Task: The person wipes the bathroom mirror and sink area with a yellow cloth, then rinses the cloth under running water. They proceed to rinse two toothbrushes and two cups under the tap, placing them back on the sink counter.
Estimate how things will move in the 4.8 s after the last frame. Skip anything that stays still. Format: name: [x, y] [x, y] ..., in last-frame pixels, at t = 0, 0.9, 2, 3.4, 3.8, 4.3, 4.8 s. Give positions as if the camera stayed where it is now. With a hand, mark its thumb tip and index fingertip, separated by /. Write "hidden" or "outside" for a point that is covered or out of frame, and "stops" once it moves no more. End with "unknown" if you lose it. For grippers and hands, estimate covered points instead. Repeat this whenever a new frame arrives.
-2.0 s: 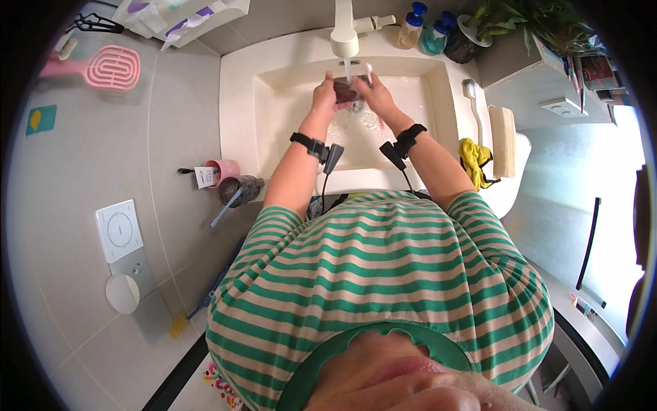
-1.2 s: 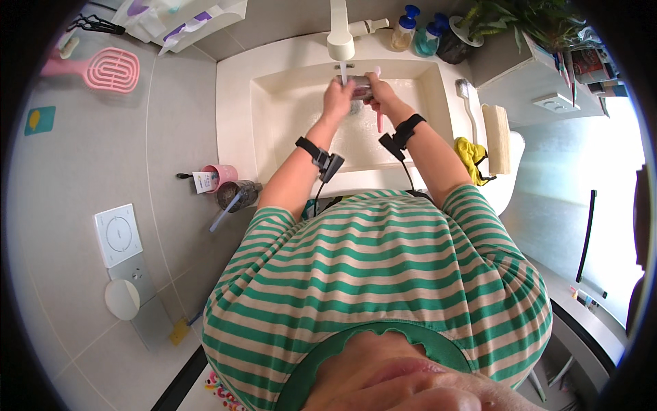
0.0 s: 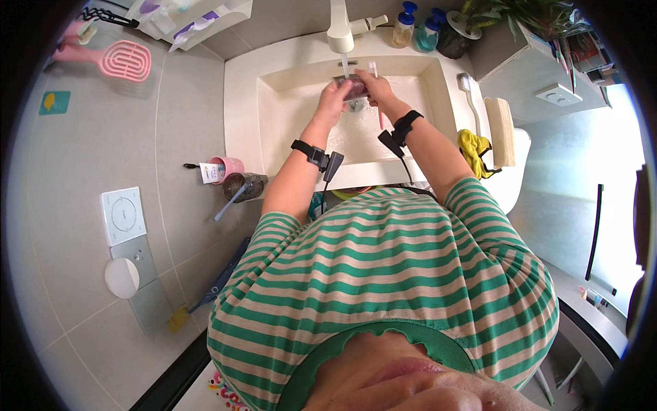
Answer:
smooth gray translucent cup: [352, 86] [356, 86] [322, 105] [360, 86] [350, 85] [339, 83] [340, 90]
left hand: [347, 83]/[354, 86] [363, 103]/[366, 93] [315, 94]/[315, 98] [357, 94]/[355, 93] [333, 72]/[346, 82] [321, 76]/[332, 81] [321, 83]/[332, 91]
right hand: [356, 72]/[359, 81] [364, 70]/[363, 82] [356, 90]/[355, 100] [366, 69]/[365, 84] [351, 75]/[361, 78] [343, 73]/[344, 75] [344, 74]/[345, 86]

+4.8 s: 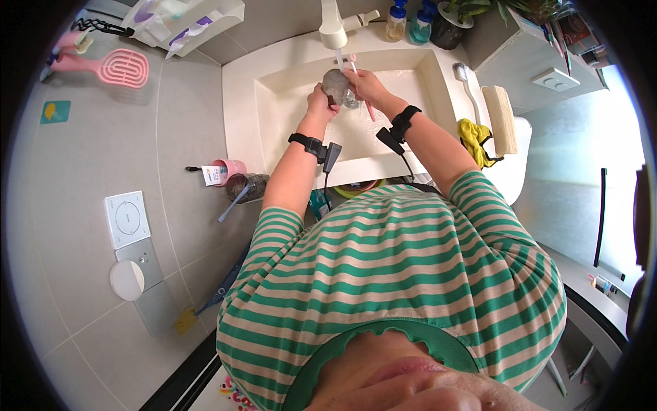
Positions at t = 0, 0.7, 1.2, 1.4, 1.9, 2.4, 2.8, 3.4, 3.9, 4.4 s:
smooth gray translucent cup: [337, 86] [333, 83] [349, 83] [346, 81] [348, 87] [346, 84] [350, 87] [349, 81] [361, 77] [354, 83]
pink toothbrush: [363, 88] [370, 93] [374, 98] [370, 91] [373, 86] [374, 88] [376, 88] [375, 90] [383, 103] [393, 96]
left hand: [318, 81]/[329, 88] [352, 90]/[347, 83] [358, 101]/[356, 95] [358, 88]/[364, 79] [353, 107]/[354, 100] [362, 104]/[371, 94] [346, 108]/[350, 93] [370, 89]/[378, 81] [372, 101]/[345, 70] [355, 96]/[341, 70]
right hand: [339, 70]/[341, 82] [348, 66]/[354, 85] [352, 67]/[356, 82] [348, 66]/[353, 80] [347, 69]/[349, 79] [348, 66]/[353, 79] [345, 72]/[352, 82] [355, 61]/[353, 80] [364, 64]/[351, 85] [379, 82]/[375, 85]

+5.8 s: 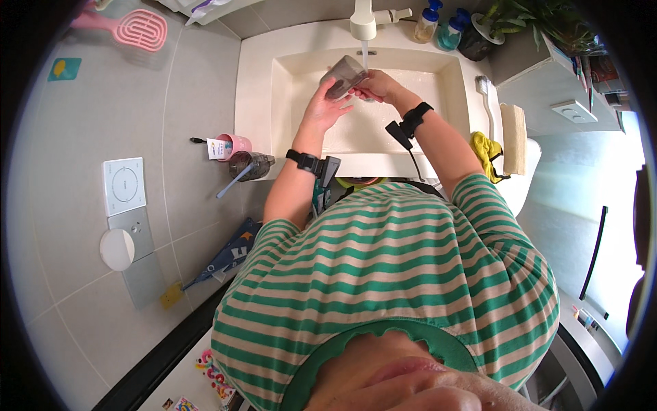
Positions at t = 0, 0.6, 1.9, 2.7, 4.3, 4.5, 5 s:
smooth gray translucent cup: [344, 77] [356, 73] [364, 79] [363, 82] [363, 82] [354, 82] [361, 81]
pink toothbrush: [359, 94] [349, 92] [348, 94] [345, 97] [347, 98] [346, 105] [344, 98]
left hand: [329, 79]/[340, 82] [342, 62]/[354, 67] [353, 61]/[359, 75] [353, 64]/[357, 77] [352, 65]/[358, 79] [347, 71]/[354, 83] [349, 68]/[352, 80]
right hand: [352, 82]/[352, 87] [365, 81]/[363, 72] [363, 98]/[363, 93] [368, 102]/[364, 101] [372, 104]/[375, 96] [361, 103]/[357, 98] [363, 104]/[356, 100]

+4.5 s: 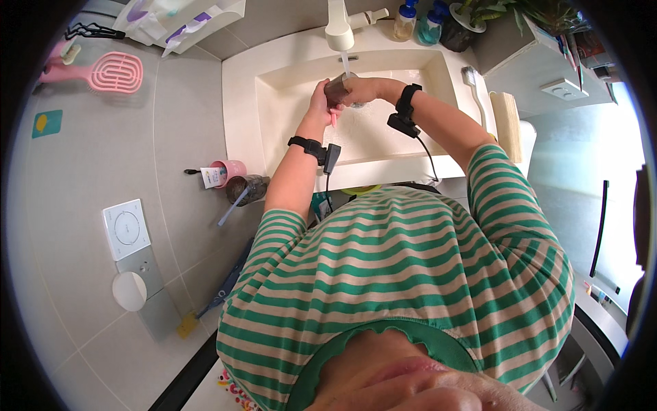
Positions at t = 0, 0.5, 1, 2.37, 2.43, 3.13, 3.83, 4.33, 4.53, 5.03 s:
smooth gray translucent cup: [338, 89] [345, 87] [342, 94] [313, 85] [315, 84] [346, 79] [349, 89] [351, 82] [356, 91] [350, 80]
pink toothbrush: [333, 113] [330, 107] [323, 108] [312, 110] [314, 110] [339, 102] [328, 108] [332, 100] [333, 108] [332, 96]
left hand: [329, 78]/[338, 90] [331, 76]/[335, 87] [332, 76]/[332, 91] [289, 83]/[313, 71] [292, 82]/[314, 72] [332, 66]/[351, 76] [336, 74]/[341, 89] [334, 68]/[341, 81] [341, 74]/[345, 88] [356, 82]/[342, 71]
right hand: [346, 110]/[342, 105] [348, 111]/[342, 107] [355, 113]/[352, 111] [335, 107]/[332, 73] [335, 107]/[335, 72] [358, 93]/[354, 65] [371, 110]/[367, 101] [362, 98]/[348, 91] [369, 118]/[367, 114] [358, 58]/[362, 78]

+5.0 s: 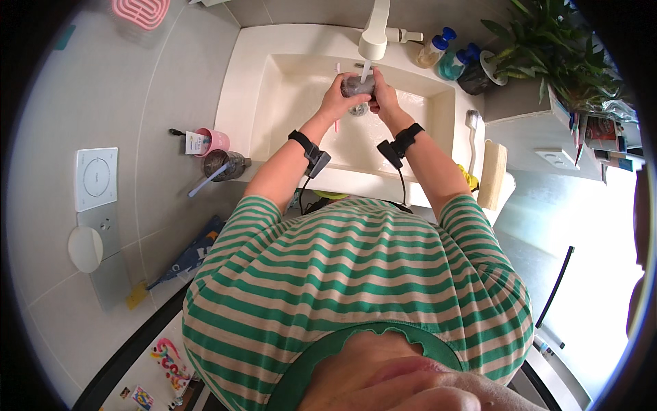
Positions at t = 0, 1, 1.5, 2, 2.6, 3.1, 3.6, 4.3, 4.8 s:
smooth gray translucent cup: [358, 87] [359, 91] [356, 92] [384, 107] [408, 117] [404, 116] [380, 114] [364, 109] [365, 106]
pink toothbrush: [337, 98] [330, 102] [317, 101] [352, 103] [356, 90] [340, 81] [326, 103] [339, 105] [341, 103]
left hand: [364, 91]/[354, 76] [356, 101]/[345, 82] [323, 91]/[324, 89] [357, 92]/[356, 89] [357, 88]/[353, 85] [342, 83]/[341, 83] [350, 94]/[349, 95] [349, 87]/[354, 93] [355, 81]/[355, 96]
right hand: [374, 69]/[370, 89] [362, 88]/[364, 85] [351, 93]/[357, 80] [380, 115]/[390, 97] [406, 136]/[416, 95] [404, 132]/[413, 93] [376, 122]/[396, 97] [348, 142]/[339, 110] [352, 130]/[345, 107]

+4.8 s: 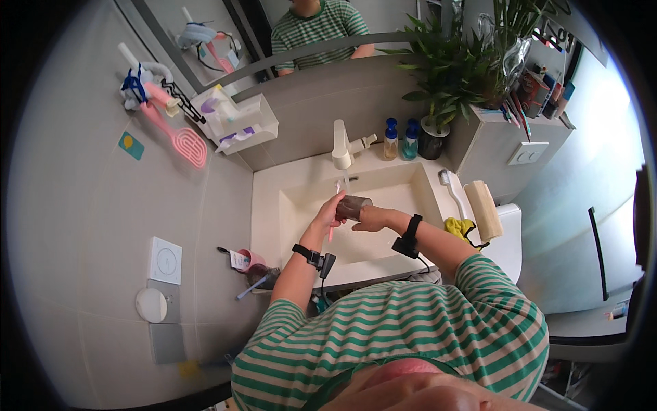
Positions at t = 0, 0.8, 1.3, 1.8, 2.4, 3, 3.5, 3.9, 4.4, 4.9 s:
smooth gray translucent cup: [353, 208] [349, 200] [374, 196] [380, 225] [318, 210] [257, 200] stops
pink toothbrush: [335, 212] [327, 205] [340, 203] [318, 232] [303, 204] [250, 192] stops
ribbed translucent mug with handle: [263, 276] [263, 276] [263, 276] [263, 276] [263, 276] [263, 276] [261, 278] [317, 226] [346, 206] [365, 204]
blue toothbrush: [253, 288] [253, 288] [253, 288] [253, 288] [253, 288] [253, 288] [253, 288] [307, 227] [390, 181] [379, 194]
left hand: [342, 192]/[347, 203] [328, 192]/[330, 195] [348, 203]/[346, 202] [320, 224]/[323, 224] [312, 204]/[300, 197] [295, 292]/[293, 289] [283, 283]/[257, 278] [331, 235]/[311, 215] [347, 195]/[341, 197] [361, 193]/[365, 198]
right hand: [352, 230]/[341, 215] [342, 203]/[347, 187] [381, 205]/[378, 186] [383, 231]/[380, 211] [317, 219]/[322, 195] [257, 208]/[259, 186] [281, 272]/[284, 269] [328, 220]/[334, 206] [391, 165]/[383, 173] [369, 183]/[376, 192]

